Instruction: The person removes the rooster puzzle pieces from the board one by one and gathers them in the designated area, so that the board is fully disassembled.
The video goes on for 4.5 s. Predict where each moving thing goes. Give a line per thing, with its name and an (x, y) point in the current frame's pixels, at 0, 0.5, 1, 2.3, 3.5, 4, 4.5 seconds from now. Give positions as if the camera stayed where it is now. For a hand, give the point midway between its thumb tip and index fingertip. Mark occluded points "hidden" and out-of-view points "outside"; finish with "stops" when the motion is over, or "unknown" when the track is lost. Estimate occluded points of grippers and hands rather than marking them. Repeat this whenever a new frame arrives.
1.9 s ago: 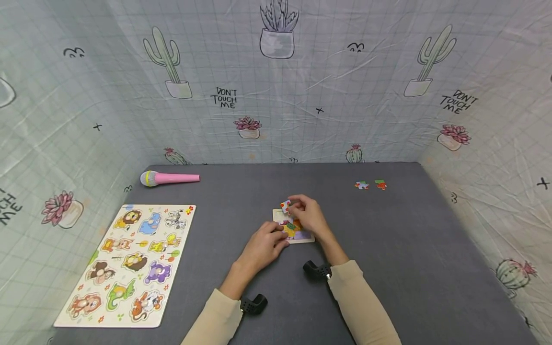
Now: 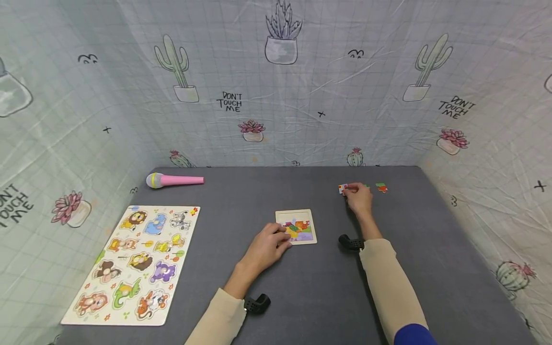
right hand: (346, 188) (348, 188) (347, 188) (340, 190) (310, 211) (305, 224) (307, 226)

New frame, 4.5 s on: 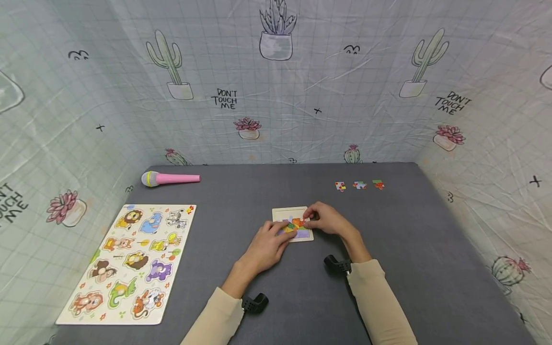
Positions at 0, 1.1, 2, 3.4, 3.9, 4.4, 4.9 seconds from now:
orange jigsaw piece: (299, 222) (299, 222) (300, 221) (315, 203) (333, 193) (358, 188) (374, 191)
right hand: (303, 223) (303, 223) (303, 222) (316, 205) (336, 192) (361, 188) (378, 192)

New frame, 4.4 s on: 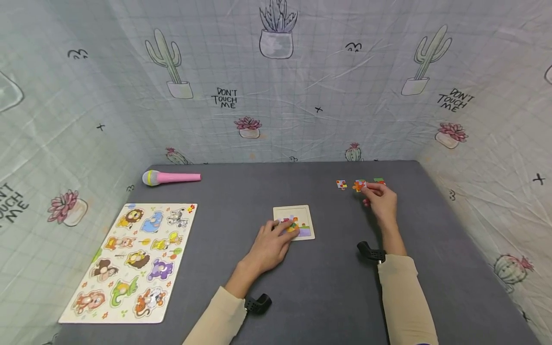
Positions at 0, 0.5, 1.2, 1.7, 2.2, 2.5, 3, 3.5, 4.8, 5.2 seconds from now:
orange jigsaw piece: (359, 187) (375, 190) (386, 197) (387, 197) (387, 197) (386, 196) (385, 196) hidden (387, 197) (387, 197)
right hand: (363, 187) (379, 190) (393, 196) (393, 195) (393, 196) (391, 195) (392, 193) (378, 183) (310, 197) (296, 209)

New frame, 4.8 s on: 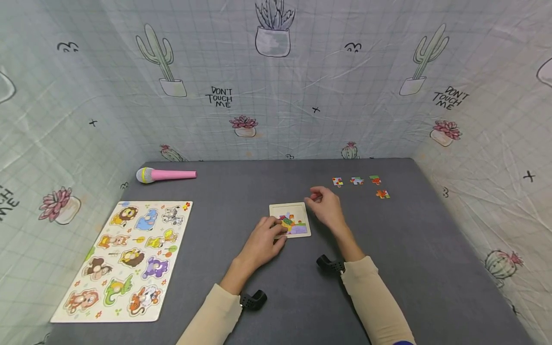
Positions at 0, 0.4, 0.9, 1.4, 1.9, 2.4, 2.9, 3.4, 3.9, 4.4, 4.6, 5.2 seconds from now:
green, blue and orange jigsaw piece: (288, 220) (288, 220) (288, 220) (288, 221) (288, 221) (288, 220) (290, 218) (293, 213) (306, 205) (320, 198) (325, 196) (348, 192)
right hand: (306, 195) (292, 206) (286, 214) (285, 216) (285, 216) (286, 215) (287, 214) (290, 209) (303, 200) (318, 195) (325, 193) (350, 192)

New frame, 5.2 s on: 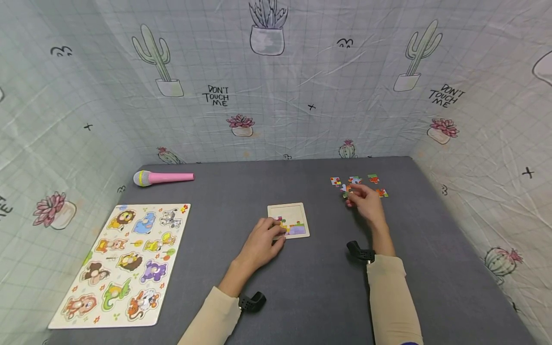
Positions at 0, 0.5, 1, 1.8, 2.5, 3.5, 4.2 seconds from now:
green, blue and orange jigsaw piece: (346, 191) (361, 192) (364, 194) (364, 195) (362, 195) hidden (363, 196)
right hand: (348, 190) (364, 193) (367, 195) (364, 196) (365, 192) (342, 185) (318, 188)

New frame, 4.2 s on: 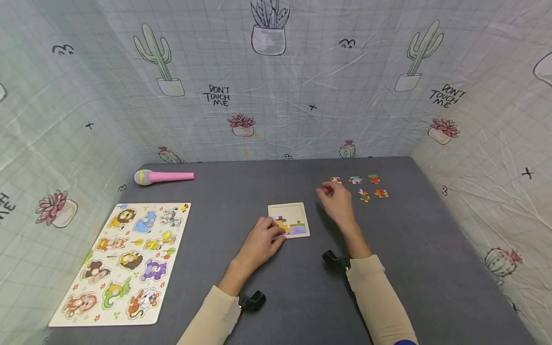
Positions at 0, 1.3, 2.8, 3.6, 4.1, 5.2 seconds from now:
purple and green edge jigsaw piece: (279, 219) (279, 219) (278, 220) (280, 216) (289, 210) (328, 197)
right hand: (318, 187) (279, 217) (278, 220) (280, 215) (290, 208) (330, 193)

